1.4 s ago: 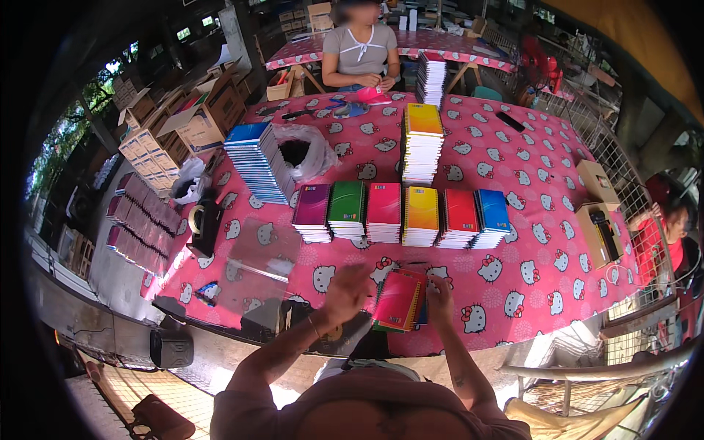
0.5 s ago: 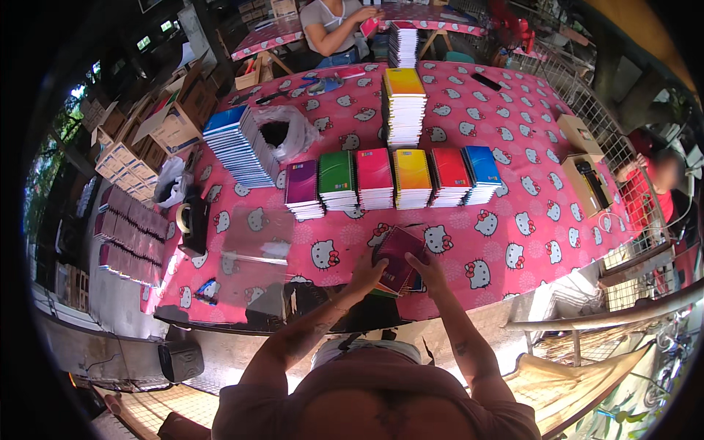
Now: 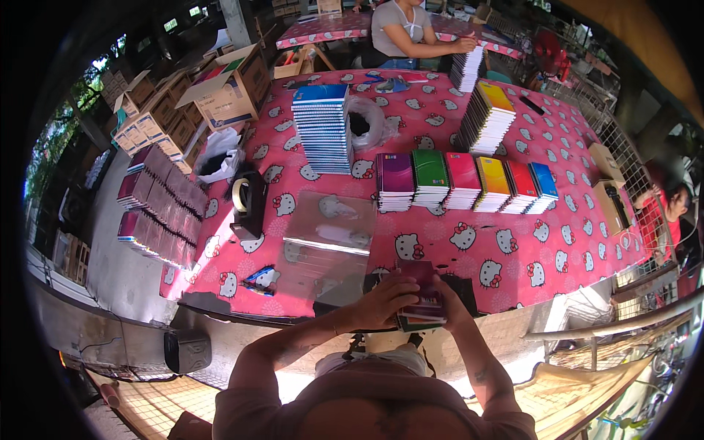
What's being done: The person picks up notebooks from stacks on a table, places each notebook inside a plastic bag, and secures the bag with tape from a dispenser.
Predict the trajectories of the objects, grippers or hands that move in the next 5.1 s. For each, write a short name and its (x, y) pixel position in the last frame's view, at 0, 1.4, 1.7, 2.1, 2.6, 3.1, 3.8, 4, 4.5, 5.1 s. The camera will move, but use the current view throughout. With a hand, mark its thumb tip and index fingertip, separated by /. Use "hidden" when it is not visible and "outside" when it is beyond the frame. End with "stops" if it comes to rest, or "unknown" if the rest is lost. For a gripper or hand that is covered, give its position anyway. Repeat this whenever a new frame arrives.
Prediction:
bundle of spiral notebooks: (419, 295) (382, 279) (312, 245) (326, 244) (319, 245) (320, 244) (320, 244) (315, 238) (322, 241) (322, 241)
left hand: (405, 313)/(419, 292) (384, 282)/(370, 252) (300, 229)/(298, 240) (320, 229)/(305, 244) (297, 235)/(302, 245) (301, 296)/(303, 291) (297, 238)/(297, 234) (293, 237)/(293, 231) (337, 213)/(338, 208) (331, 211)/(336, 191)
right hand: (438, 283)/(425, 275) (379, 289)/(399, 248) (354, 273)/(356, 234) (357, 247)/(364, 234) (356, 246)/(354, 244) (347, 290)/(347, 287) (348, 258)/(351, 243) (309, 279)/(309, 256) (318, 277)/(317, 254) (319, 274)/(313, 252)

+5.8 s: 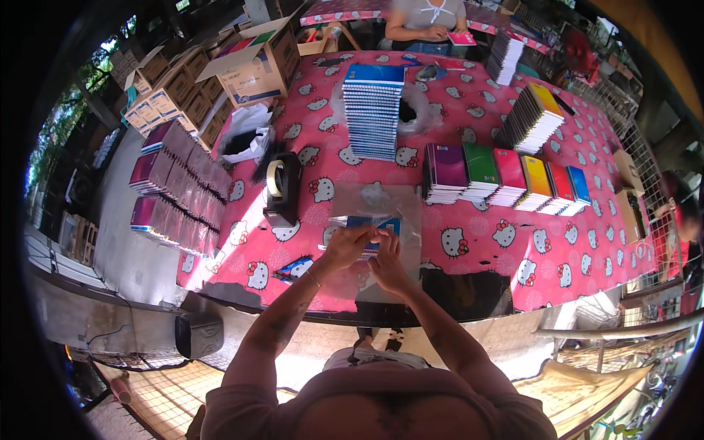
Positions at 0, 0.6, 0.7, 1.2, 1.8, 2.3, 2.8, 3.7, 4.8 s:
bundle of spiral notebooks: (373, 233) (371, 236) (371, 236) (369, 236) (362, 237) (372, 233) (371, 237) (372, 239) (351, 253)
clear plastic wrapper: (371, 232) (370, 235) (371, 235) (371, 235) (363, 236) (370, 233) (370, 236) (374, 239) (357, 245)
left hand: (367, 242)/(372, 229) (369, 250)/(372, 232) (352, 245)/(350, 225) (271, 209)/(270, 207) (265, 229)/(267, 232) (372, 241)/(359, 245) (372, 260)/(373, 247) (353, 258)/(340, 220) (348, 241)/(356, 229)
right hand: (369, 256)/(378, 230) (387, 256)/(382, 239) (387, 257)/(382, 241) (389, 260)/(384, 246) (387, 261)/(383, 247) (382, 261)/(381, 249) (376, 217)/(380, 207) (383, 259)/(392, 218) (354, 256)/(358, 234)

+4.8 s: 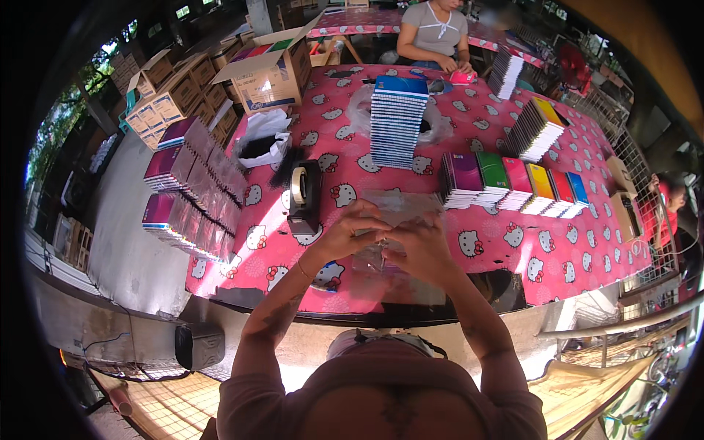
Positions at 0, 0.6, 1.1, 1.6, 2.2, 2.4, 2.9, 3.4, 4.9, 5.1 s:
bundle of spiral notebooks: (394, 249) (399, 247) (397, 244) (404, 241) (397, 247) (403, 246) (396, 245) (399, 246) (406, 230) (413, 235)
clear plastic wrapper: (392, 244) (399, 243) (397, 240) (401, 239) (396, 243) (401, 241) (389, 243) (391, 245) (406, 230) (417, 231)
left hand: (382, 241)/(390, 228) (403, 229)/(414, 217) (391, 229)/(389, 215) (393, 237)/(394, 218) (396, 239)/(395, 223) (400, 239)/(396, 219) (295, 209)/(295, 212) (358, 219)/(357, 215) (411, 252)/(391, 225) (396, 260)/(372, 227)
right hand: (388, 255)/(392, 234) (407, 271)/(399, 249) (404, 237)/(408, 227) (405, 254)/(404, 217) (403, 245)/(404, 224) (406, 237)/(410, 216) (403, 237)/(404, 225) (405, 239)/(408, 224) (410, 257)/(395, 253) (425, 250)/(424, 228)

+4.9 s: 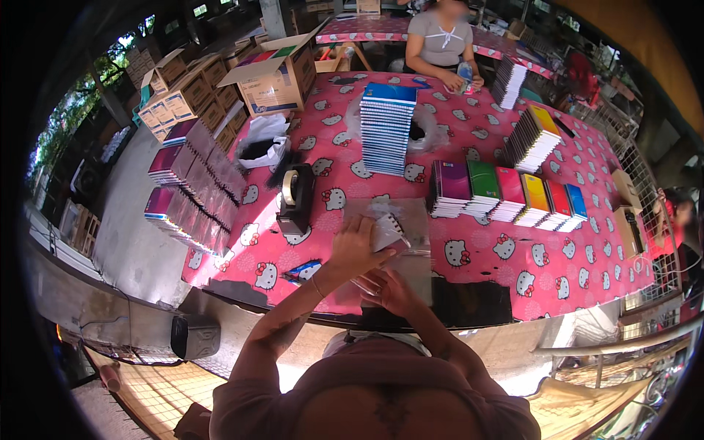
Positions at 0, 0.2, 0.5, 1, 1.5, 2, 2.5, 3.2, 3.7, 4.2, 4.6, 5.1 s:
bundle of spiral notebooks: (386, 235) (391, 241) (391, 255) (378, 259) (378, 262) (390, 258) (391, 259) (389, 263) (392, 260) stops
clear plastic wrapper: (386, 235) (395, 237) (386, 252) (367, 256) (370, 256) (387, 253) (389, 255) (389, 258) (385, 260) (382, 260) (385, 263) (392, 259)
left hand: (389, 257)/(370, 230) (373, 264)/(352, 231) (359, 241)/(358, 228) (280, 229)/(283, 231) (368, 245)/(374, 236) (395, 247)/(401, 245) (387, 243)/(389, 231) (388, 258)/(386, 250) (361, 228)/(354, 216) (277, 232)/(279, 233) (378, 248)/(374, 240) (360, 233)/(372, 229)
right hand: (389, 263)/(376, 259) (402, 256)/(405, 234) (405, 250)/(408, 232) (370, 265)/(376, 243) (365, 266)/(370, 246) (399, 285)/(398, 258) (396, 243)/(398, 230) (398, 263)/(399, 244) (398, 259)/(401, 239) (399, 258)/(403, 242) (398, 256)/(404, 237) (413, 253)/(415, 238)

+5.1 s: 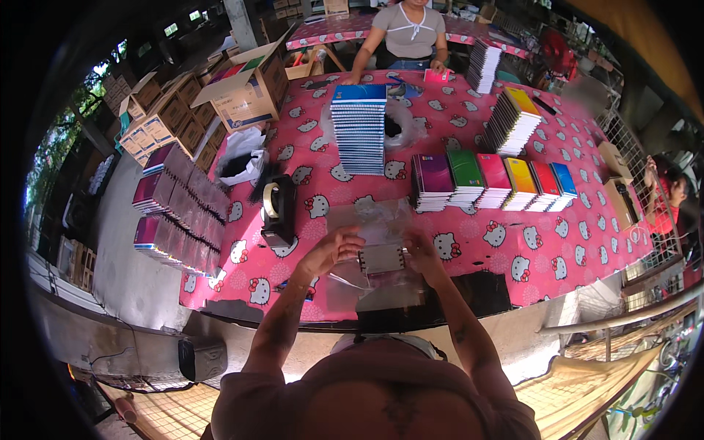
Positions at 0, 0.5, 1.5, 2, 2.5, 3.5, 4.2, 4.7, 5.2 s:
bundle of spiral notebooks: (383, 261) (151, 239) (133, 227) (133, 227) hidden hidden hidden hidden hidden
clear plastic wrapper: (380, 261) (151, 239) (133, 227) (133, 227) hidden hidden hidden hidden hidden
blue-handled pliers: (304, 290) (304, 290) (299, 251) (320, 290) (344, 291) stops
green spiral notebook: hidden hidden (463, 168) (463, 168) (463, 168) (462, 166) (518, 202) (528, 258) (522, 275)
pink spiral notebook: hidden hidden (491, 170) (491, 170) (491, 170) (491, 170) (491, 170) (489, 168) (529, 250)
left hand: (344, 239)/(356, 234) (142, 249)/(139, 258) (299, 256)/(296, 243) (308, 289)/(309, 278) (504, 239)/(507, 223) (479, 203)/(481, 179) (513, 238)/(532, 224) (485, 190)/(490, 175) (532, 230)/(522, 233)
right hand: (400, 252)/(401, 236) (403, 292)/(398, 259) (365, 306)/(359, 286) (355, 317)/(348, 301) (551, 207)/(559, 186) (507, 199)/(509, 181) (535, 229)/(527, 226) (523, 195)/(519, 186) (520, 266)/(522, 249)

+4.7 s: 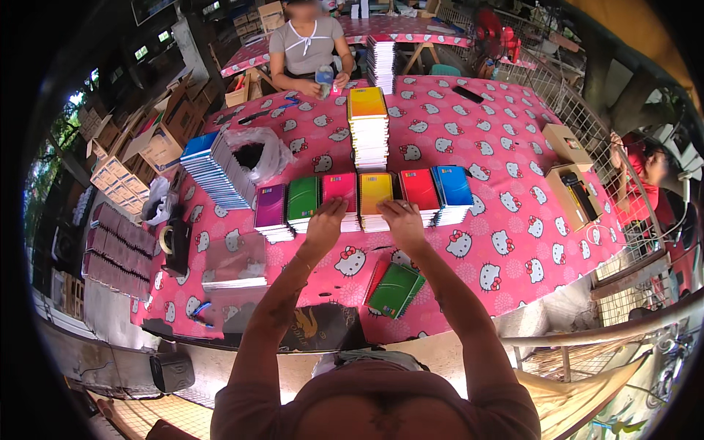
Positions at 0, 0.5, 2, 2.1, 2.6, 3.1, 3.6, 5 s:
bundle of spiral notebooks: (394, 288) (387, 289) (397, 295) (396, 291) (396, 292) (384, 292) (387, 287) (242, 322)
green spiral notebook: (396, 290) (385, 311) (331, 214) stops
pink spiral notebook: (339, 191) (365, 289) (361, 208) (357, 205) (400, 289) (386, 290) hidden hidden
purple spiral notebook: (271, 206) (271, 206) (271, 206) (271, 206) (271, 206) (252, 211) (387, 284) hidden
left hand: (338, 216)/(342, 198) (372, 265)/(364, 266) (345, 226)/(348, 220) (337, 218)/(337, 214) (382, 311)/(390, 298) (246, 212)/(233, 211) (378, 282)/(379, 258) (253, 339)/(236, 300)
right hand: (389, 216)/(380, 206) (395, 297)/(397, 278) (392, 323)/(388, 307) (393, 319)/(393, 302) (413, 297)/(427, 276) (394, 297)/(412, 278) (402, 278)/(406, 279) (243, 338)/(252, 303)

